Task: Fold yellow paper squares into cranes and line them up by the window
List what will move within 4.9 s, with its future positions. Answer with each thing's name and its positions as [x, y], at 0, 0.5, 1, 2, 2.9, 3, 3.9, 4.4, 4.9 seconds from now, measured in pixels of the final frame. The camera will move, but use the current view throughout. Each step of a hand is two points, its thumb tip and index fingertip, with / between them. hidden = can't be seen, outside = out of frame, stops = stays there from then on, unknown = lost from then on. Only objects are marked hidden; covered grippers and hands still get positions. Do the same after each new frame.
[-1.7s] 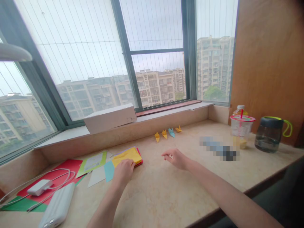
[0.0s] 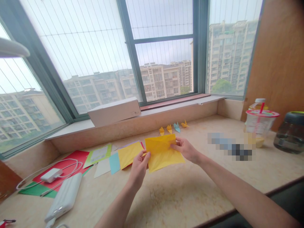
yellow paper square: [163, 153] [162, 160] [159, 155] [163, 172] [167, 166] [167, 167] [150, 151] stops
left hand: [153, 153]/[152, 153] [146, 149]/[150, 151] [154, 156]/[153, 154] [166, 168]/[168, 170] [170, 167]/[171, 172] [169, 166]/[171, 170] [158, 158]/[161, 153] [162, 158]/[165, 155] [157, 155]/[161, 153]
right hand: [170, 147]/[166, 142] [171, 156]/[169, 155] [170, 144]/[166, 140] [165, 153]/[164, 152] [170, 143]/[167, 151] [172, 142]/[167, 148] [166, 155]/[164, 157] [167, 151]/[166, 149] [168, 146]/[168, 151]

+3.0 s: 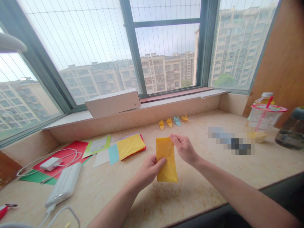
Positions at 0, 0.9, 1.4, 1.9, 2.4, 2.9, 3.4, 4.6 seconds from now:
yellow paper square: [166, 160] [150, 143] [151, 144] [150, 142] [148, 140] [149, 141] [154, 141] [156, 141]
left hand: [168, 158]/[169, 163] [157, 150]/[160, 146] [161, 151]/[164, 148] [156, 148]/[160, 145] [154, 146]/[158, 144] [155, 146]/[160, 146] [158, 148]/[160, 156] [156, 148]/[156, 145]
right hand: [171, 135]/[167, 141] [165, 148]/[163, 150] [166, 144]/[165, 142] [167, 139]/[167, 144] [166, 144]/[167, 141] [167, 142]/[166, 140] [166, 143]/[166, 144] [167, 146]/[163, 148]

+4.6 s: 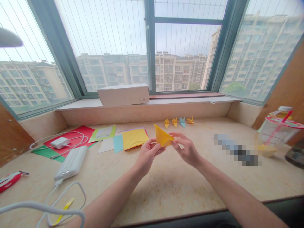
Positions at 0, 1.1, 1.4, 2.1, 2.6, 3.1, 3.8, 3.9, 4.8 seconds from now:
yellow paper square: [162, 137] [162, 138] [162, 139] [161, 138] [159, 136] [170, 149] [160, 148] [162, 148] [163, 149]
left hand: [162, 143]/[161, 141] [165, 145]/[167, 144] [165, 145]/[168, 145] [165, 144]/[167, 147] [159, 141]/[159, 149] [169, 151]/[164, 160] [161, 147]/[161, 145] [162, 148]/[163, 146] [163, 146]/[163, 143]
right hand: [172, 143]/[168, 145] [172, 141]/[172, 130] [171, 141]/[169, 137] [174, 138]/[172, 143] [170, 143]/[168, 149] [168, 144]/[168, 147] [164, 149]/[162, 145] [164, 149]/[162, 145] [166, 148]/[163, 142]

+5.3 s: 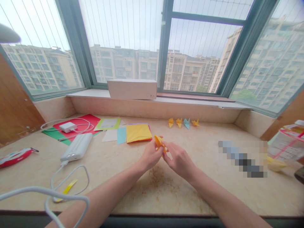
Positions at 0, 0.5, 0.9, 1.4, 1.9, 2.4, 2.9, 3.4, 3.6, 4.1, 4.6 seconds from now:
yellow paper square: [160, 142] [166, 149] [171, 144] [168, 147] [169, 148] [169, 146] [168, 145] [168, 147] [167, 145] [160, 140] [163, 138]
left hand: [163, 146]/[164, 139] [161, 149]/[169, 140] [165, 140]/[169, 138] [167, 143]/[164, 136] [166, 141]/[166, 144] [170, 143]/[170, 145] [168, 141]/[169, 145] [169, 143]/[169, 145] [169, 143]/[168, 143] [159, 134]/[153, 128] [163, 138]/[165, 137]
right hand: [165, 152]/[161, 143] [172, 145]/[168, 141] [176, 140]/[174, 140] [171, 142]/[169, 139] [172, 140]/[171, 141] [175, 138]/[173, 141] [174, 140]/[172, 136] [172, 143]/[171, 138] [174, 142]/[172, 139] [169, 149]/[165, 144] [171, 145]/[167, 142]

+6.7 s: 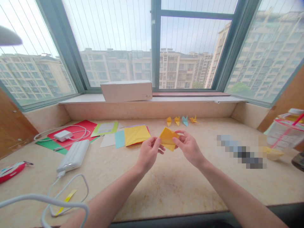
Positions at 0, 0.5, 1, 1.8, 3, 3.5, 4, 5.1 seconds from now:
yellow paper square: [168, 139] [170, 147] [171, 145] [171, 143] [168, 145] [163, 144] [165, 146] [169, 145]
left hand: [163, 139]/[165, 143] [165, 141]/[166, 143] [164, 142]/[166, 143] [168, 143]/[164, 135] [174, 148]/[173, 151] [167, 141]/[167, 145] [164, 140]/[163, 146] [168, 145]/[167, 149]
right hand: [174, 137]/[174, 132] [172, 144]/[170, 142] [176, 141]/[170, 141] [173, 144]/[170, 142] [171, 143]/[172, 142] [171, 145]/[165, 141] [166, 148]/[164, 142] [169, 143]/[173, 141]

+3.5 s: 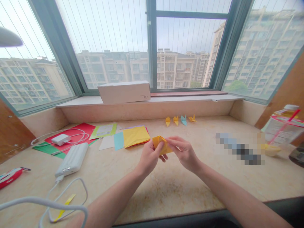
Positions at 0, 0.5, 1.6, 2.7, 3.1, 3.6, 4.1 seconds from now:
yellow paper square: [162, 145] [164, 146] [168, 145] [162, 145] [166, 149] [167, 150] [170, 150]
right hand: [170, 146]/[164, 141] [165, 148]/[163, 143] [168, 143]/[172, 142] [170, 146]/[164, 143] [173, 145]/[167, 144] stops

